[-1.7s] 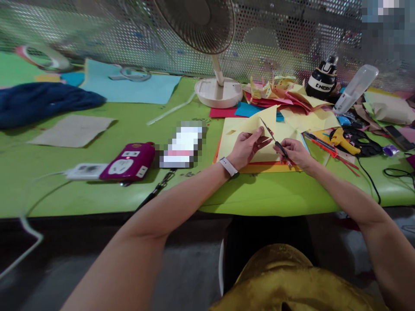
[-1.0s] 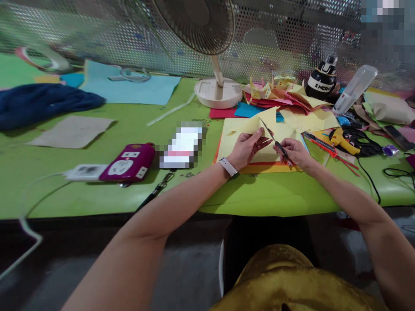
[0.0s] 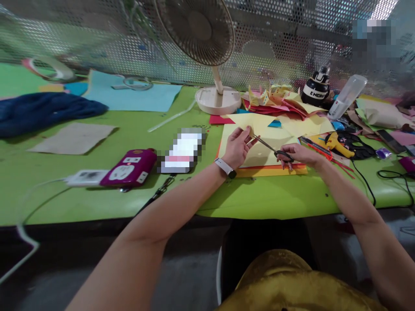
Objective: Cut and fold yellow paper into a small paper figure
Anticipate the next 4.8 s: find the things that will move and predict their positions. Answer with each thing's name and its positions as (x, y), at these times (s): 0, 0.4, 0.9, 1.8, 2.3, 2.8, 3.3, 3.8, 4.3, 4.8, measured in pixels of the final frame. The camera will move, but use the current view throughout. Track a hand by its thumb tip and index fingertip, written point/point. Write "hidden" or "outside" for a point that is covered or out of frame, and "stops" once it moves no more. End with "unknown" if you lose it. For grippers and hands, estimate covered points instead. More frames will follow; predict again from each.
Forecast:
black-handled scissors: (275, 152) (299, 125) (306, 127) (307, 120) (306, 118) (299, 127) stops
folded pale yellow paper: (262, 132) (264, 139) (273, 144) (274, 148) (275, 149) (274, 149) (266, 146) (271, 140) (273, 143) (264, 153)
left hand: (253, 127)/(245, 133) (261, 136)/(257, 134) (270, 143)/(269, 139) (269, 144)/(269, 141) (268, 143)/(271, 142) (268, 142)/(269, 140) (263, 140)/(264, 135) (267, 137)/(263, 141) (267, 139)/(262, 142) (259, 146)/(260, 145)
right hand: (274, 159)/(279, 160) (292, 125)/(298, 133) (296, 124)/(301, 131) (294, 123)/(302, 129) (304, 123)/(304, 127) (301, 127)/(303, 128) (270, 138)/(284, 146) (271, 140)/(278, 139) (288, 129)/(285, 120) (272, 149)/(267, 150)

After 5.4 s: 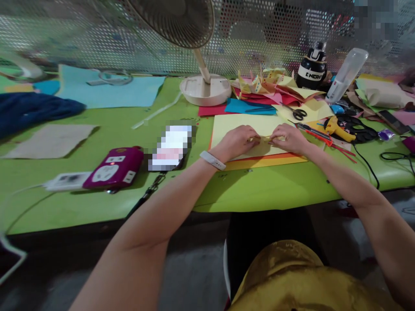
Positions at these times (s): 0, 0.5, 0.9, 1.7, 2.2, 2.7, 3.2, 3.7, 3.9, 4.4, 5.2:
left hand: (259, 141)/(261, 142) (259, 141)/(261, 140) (258, 140)/(260, 140) (259, 146)/(261, 144) (263, 152)/(262, 147) stops
right hand: (268, 141)/(268, 142) (267, 139)/(271, 143) (269, 138)/(270, 142) (266, 136)/(270, 140) (268, 137)/(270, 139) (267, 137)/(269, 139) (270, 140)/(265, 133) (267, 155)/(263, 141) (265, 157)/(262, 142) stops

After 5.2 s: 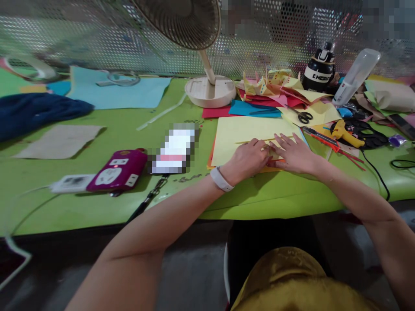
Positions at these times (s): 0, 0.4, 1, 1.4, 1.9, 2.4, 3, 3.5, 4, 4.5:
folded pale yellow paper: (271, 148) (272, 147) (273, 148) (274, 149) (272, 149) (272, 150) (267, 149) (265, 148) stops
left hand: (267, 155)/(265, 154) (267, 156)/(266, 152) (271, 158)/(266, 151) (271, 157)/(266, 152) (278, 150)/(262, 156) (271, 146)/(259, 154) (258, 140)/(259, 139) (257, 140)/(259, 142) (258, 145)/(260, 147) (255, 147)/(256, 150)
right hand: (269, 163)/(268, 145) (269, 163)/(269, 146) (278, 141)/(281, 143) (275, 149)/(283, 149) (277, 147)/(282, 147) (277, 148)/(282, 146) (272, 157)/(285, 154) (269, 149)/(271, 147) (268, 150)/(267, 150) (269, 149)/(271, 151)

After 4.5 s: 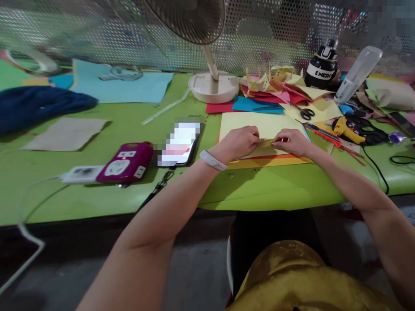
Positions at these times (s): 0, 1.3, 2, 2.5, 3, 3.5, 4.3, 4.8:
left hand: (258, 142)/(259, 146) (260, 143)/(262, 142) (267, 148)/(268, 147) (267, 146)/(267, 147) (265, 145)/(268, 146) (270, 149)/(268, 147) (270, 146)/(270, 147) (268, 146)/(269, 148)

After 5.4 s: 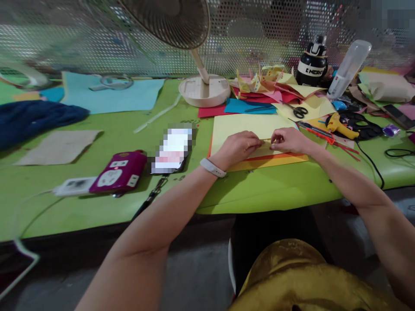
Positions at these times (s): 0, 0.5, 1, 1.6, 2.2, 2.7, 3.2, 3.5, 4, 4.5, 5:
left hand: (257, 145)/(262, 146) (260, 146)/(264, 148) (257, 148)/(265, 147) (256, 152)/(263, 148) (262, 157)/(263, 146) (263, 162)/(265, 146) (262, 161)/(265, 147) (260, 160)/(265, 148) (260, 160)/(265, 147) (257, 149)/(259, 150) (253, 147)/(258, 150)

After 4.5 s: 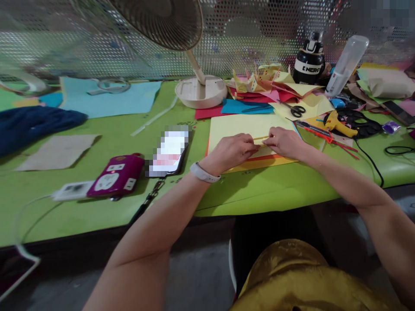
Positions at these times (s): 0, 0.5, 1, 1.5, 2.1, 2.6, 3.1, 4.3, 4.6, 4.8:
left hand: (255, 150)/(257, 150) (250, 148)/(256, 151) (249, 148)/(256, 150) (247, 147)/(255, 151) (248, 148)/(257, 151) (248, 148)/(256, 152) (261, 149)/(250, 154) (253, 149)/(238, 154) (259, 120)/(247, 134) (254, 118)/(245, 135)
right hand: (269, 145)/(265, 146) (269, 144)/(265, 146) (268, 144)/(266, 146) (268, 141)/(266, 143) (263, 146)/(266, 146) (266, 147)/(264, 143) (266, 146)/(263, 142) (266, 145)/(262, 143) (270, 135)/(268, 133) (271, 133)/(270, 135)

